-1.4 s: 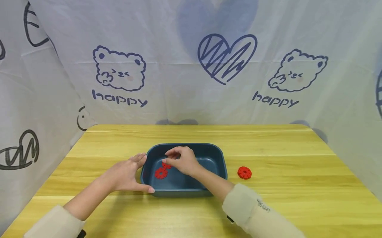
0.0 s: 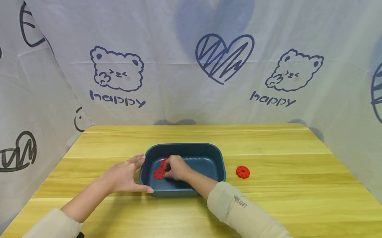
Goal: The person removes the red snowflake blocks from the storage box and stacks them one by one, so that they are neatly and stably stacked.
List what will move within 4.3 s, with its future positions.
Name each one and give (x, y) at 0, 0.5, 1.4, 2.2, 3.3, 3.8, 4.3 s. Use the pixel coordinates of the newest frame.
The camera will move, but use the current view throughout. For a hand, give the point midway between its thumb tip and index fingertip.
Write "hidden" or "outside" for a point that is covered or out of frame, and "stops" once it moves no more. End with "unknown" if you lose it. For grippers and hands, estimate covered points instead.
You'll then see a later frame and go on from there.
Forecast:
red snowflake block: (159, 174) (163, 177) (178, 182) (186, 170) (203, 160) (215, 159) (226, 159)
right hand: (165, 171) (168, 174) (181, 176) (189, 167) (206, 160) (218, 159) (228, 160)

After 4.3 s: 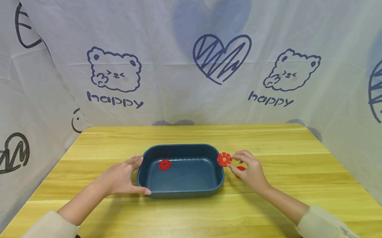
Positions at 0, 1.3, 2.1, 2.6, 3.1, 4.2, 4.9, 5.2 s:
red snowflake block: (224, 159) (241, 170) stops
right hand: (226, 161) (242, 170) (243, 171) (243, 171) (243, 171) (235, 146) (216, 142) (206, 140)

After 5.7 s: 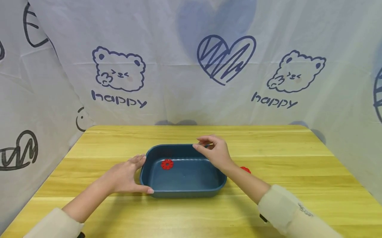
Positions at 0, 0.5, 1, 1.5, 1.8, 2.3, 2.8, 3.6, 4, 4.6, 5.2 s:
red snowflake block: (167, 164) (167, 164) (167, 164) (167, 164) (167, 164) (167, 165) (168, 168) (179, 174) (184, 176) (188, 173) (192, 163)
right hand: (194, 142) (181, 143) (171, 147) (169, 154) (170, 160) (172, 163) (172, 167) (183, 171) (186, 171) (190, 169) (196, 162)

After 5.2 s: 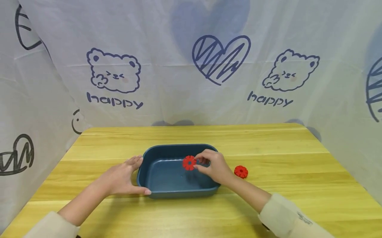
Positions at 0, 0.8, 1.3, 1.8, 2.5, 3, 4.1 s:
red snowflake block: (189, 163) (204, 161) (212, 161) (223, 162) (238, 166) (241, 168) (241, 170)
right hand: (193, 162) (206, 161) (215, 161) (225, 163) (239, 166) (243, 169) (242, 170)

